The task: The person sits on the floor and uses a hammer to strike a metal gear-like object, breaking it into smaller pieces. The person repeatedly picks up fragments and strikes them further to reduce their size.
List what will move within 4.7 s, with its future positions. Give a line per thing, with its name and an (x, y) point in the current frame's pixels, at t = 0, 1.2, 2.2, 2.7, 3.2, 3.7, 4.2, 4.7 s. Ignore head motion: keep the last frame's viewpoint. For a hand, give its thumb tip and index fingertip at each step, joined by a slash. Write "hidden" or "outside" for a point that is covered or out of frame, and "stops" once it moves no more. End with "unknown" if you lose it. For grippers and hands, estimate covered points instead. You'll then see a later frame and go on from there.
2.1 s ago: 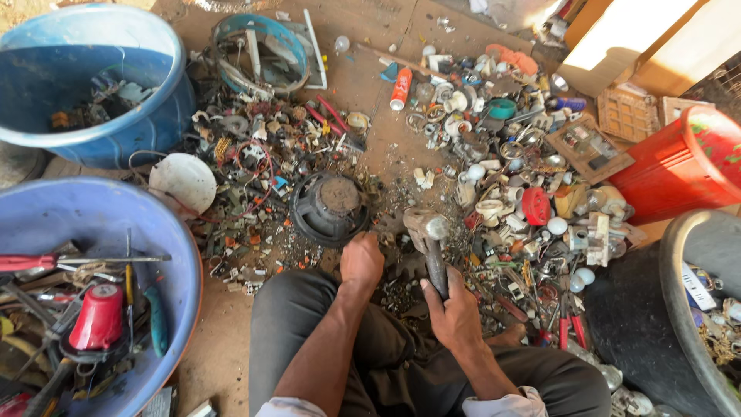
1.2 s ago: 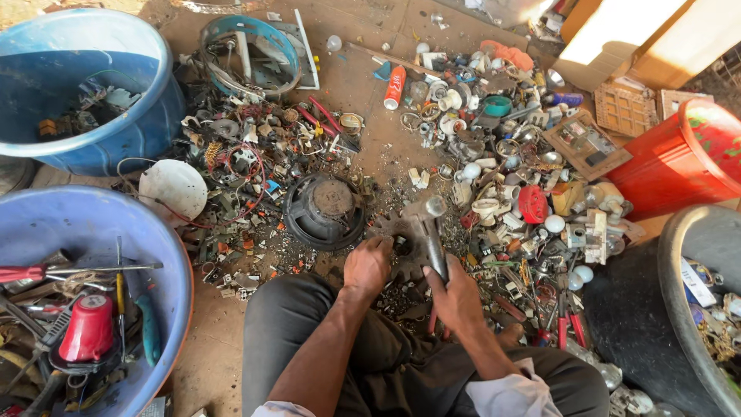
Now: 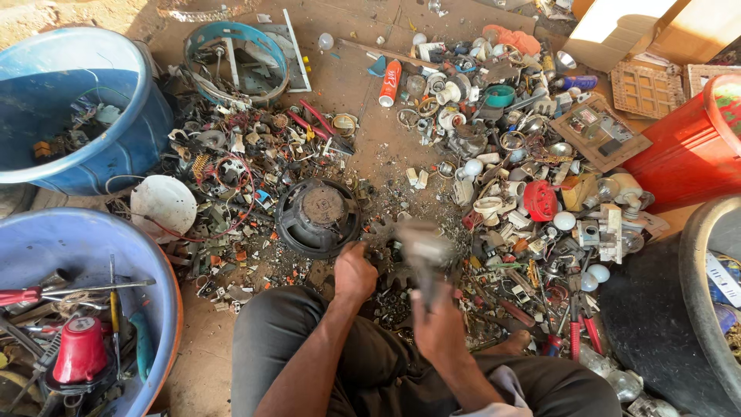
metal hammer: (425, 276) (440, 258) (421, 288) (399, 270) (423, 290) (424, 284) (449, 278) (419, 267)
left hand: (362, 261)/(363, 242) (355, 236)/(363, 241) (371, 240)/(367, 259) (344, 232)/(364, 247) (341, 233)/(362, 246) (342, 233)/(362, 249) (341, 233)/(357, 245) (343, 232)/(359, 261)
right hand: (416, 291)/(427, 276) (428, 289)/(439, 279) (414, 319)/(427, 301) (401, 302)/(415, 292) (411, 316)/(427, 289) (414, 318)/(431, 291) (434, 315)/(444, 301) (414, 301)/(428, 278)

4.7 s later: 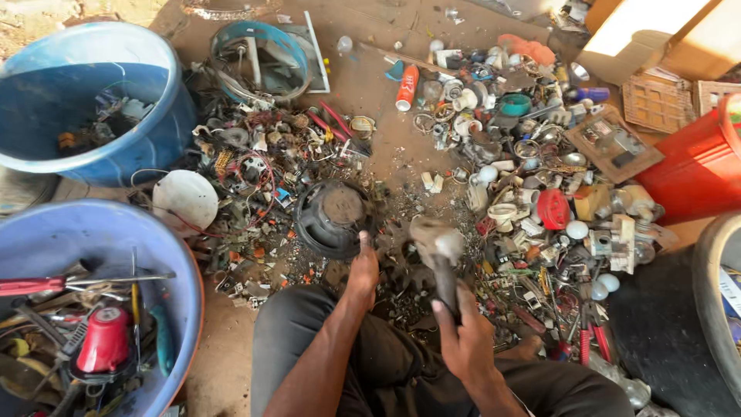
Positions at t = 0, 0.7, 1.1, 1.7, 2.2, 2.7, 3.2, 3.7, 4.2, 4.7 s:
metal hammer: (443, 272) (446, 318) (436, 318) (442, 328) (438, 359) (430, 359) (423, 358) (414, 353) (413, 353) (438, 381)
small grey metal part: (365, 239) (372, 242) (400, 232) (407, 276) (428, 332) (421, 330) (419, 326) (399, 304) (408, 302) (416, 324)
left hand: (362, 235)/(376, 264) (380, 239)/(375, 238) (403, 230)/(407, 217) (404, 282)/(401, 276) (408, 336)/(408, 322) (395, 343)/(401, 324) (401, 338)/(403, 323) (386, 307)/(388, 296) (395, 308)/(390, 308) (409, 329)/(418, 322)
right hand: (439, 305)/(452, 283) (436, 338)/(437, 332) (426, 341)/(432, 328) (450, 318)/(457, 303) (429, 346)/(437, 324) (426, 342)/(437, 320) (425, 330)/(436, 307) (415, 306)/(408, 289) (434, 311)/(429, 297) (429, 349)/(437, 336)

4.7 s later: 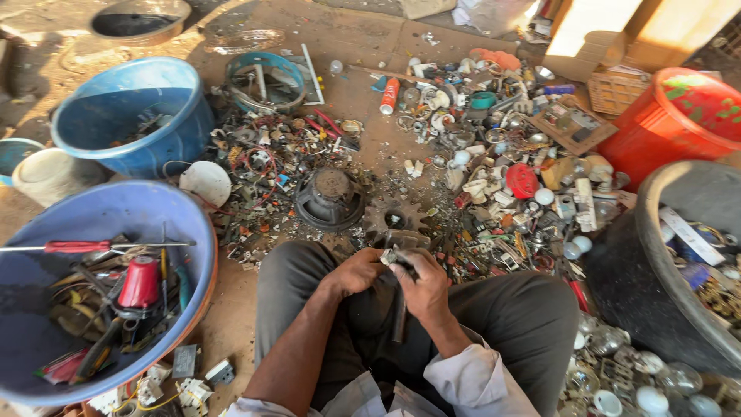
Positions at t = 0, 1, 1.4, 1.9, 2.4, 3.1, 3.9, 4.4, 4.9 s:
metal hammer: (402, 290) (401, 275) (404, 276) (402, 280) (401, 279) (403, 276) (408, 266) (392, 227) (402, 227)
small grey metal part: (389, 256) (406, 242) (401, 245) (397, 244) (397, 247) (378, 229) hidden hidden hidden
left hand: (388, 269)/(396, 265) (393, 253)/(391, 261) (398, 242)/(390, 247) (398, 250)/(386, 248) (401, 253)/(386, 251) (379, 226)/(370, 230) (369, 236)/(366, 239) (368, 238)/(366, 240) (369, 240)/(369, 247)
right hand: (394, 265)/(399, 252) (422, 246)/(418, 239) (420, 246)/(416, 240) (420, 248)/(416, 240) (417, 247)/(409, 236) (412, 244)/(407, 237) (401, 260)/(400, 267) (396, 247)/(407, 224) (409, 247)/(414, 228)

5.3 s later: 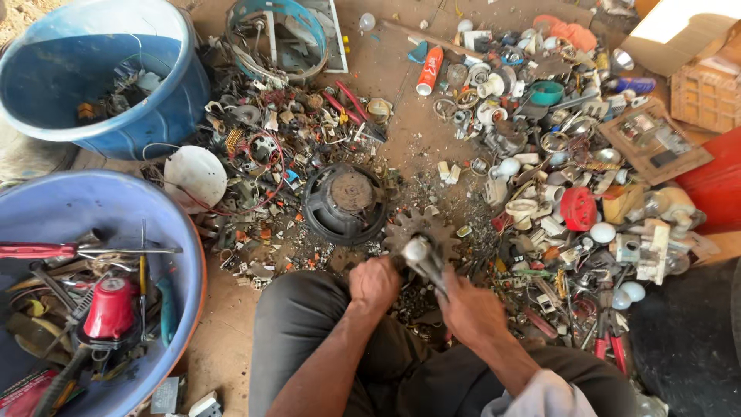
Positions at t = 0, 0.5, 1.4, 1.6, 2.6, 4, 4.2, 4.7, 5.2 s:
metal hammer: (430, 270) (490, 271) (474, 273) (456, 268) (450, 262) (464, 272) (463, 273) (462, 298) (462, 298)
small grey metal part: (397, 262) (397, 259) (396, 255) (394, 250) hidden (420, 235) (419, 234) (433, 260) (437, 282)
left hand: (390, 270)/(389, 275) (401, 260)/(394, 251) (397, 258)/(385, 259) (395, 255)/(384, 256) (395, 256)/(387, 261) (421, 246)/(415, 247) (416, 236)/(413, 232) (414, 267)/(419, 251) (412, 302)/(422, 271)
right hand: (443, 297)/(450, 267) (473, 277)/(476, 269) (454, 278)/(457, 273) (443, 284)/(458, 258) (438, 282)/(457, 251) (446, 273)/(449, 273) (445, 275)/(449, 273) (438, 281)/(453, 251) (435, 295)/(439, 275)

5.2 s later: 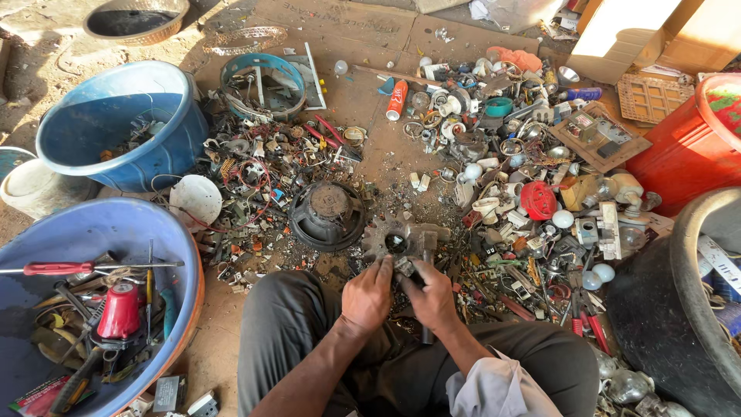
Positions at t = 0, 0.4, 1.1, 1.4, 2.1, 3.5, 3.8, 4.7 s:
small grey metal part: (403, 265) (404, 259) (395, 268) (402, 269) hidden (393, 236) (389, 239) (386, 239)
left hand: (383, 286)/(388, 255) (392, 269)/(392, 257) (377, 282)/(375, 284) (375, 272)/(371, 274) (378, 272)/(373, 271) (371, 259)/(373, 241) (388, 254)/(386, 243) (386, 240)/(381, 235)
right hand: (402, 278)/(404, 260) (403, 266)/(399, 263) (397, 272)/(407, 255) (398, 277)/(404, 260) (401, 317)/(407, 319) (393, 237)/(392, 226) (395, 243)/(393, 228) (423, 287)/(441, 266)

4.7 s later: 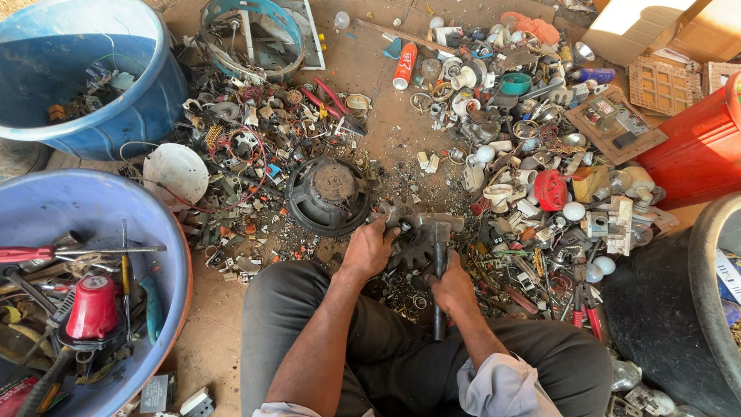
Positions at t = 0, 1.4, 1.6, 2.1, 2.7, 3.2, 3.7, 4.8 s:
metal hammer: (440, 259) (444, 256) (444, 256) (444, 256) (447, 258) (432, 233) (437, 239) (468, 258)
left hand: (397, 230)/(389, 222) (396, 226)/(388, 230) (394, 226)/(384, 228) (392, 228)/(384, 229) (394, 233)/(383, 237) (391, 239)/(387, 240) (385, 244)/(386, 231) (387, 248)/(391, 233)
right hand: (429, 277)/(448, 254) (398, 254)/(407, 242) (397, 253)/(408, 241) (398, 256)/(407, 240) (440, 253)/(436, 262) (444, 263)/(447, 226) (442, 272)/(454, 232) (467, 297)/(485, 267)

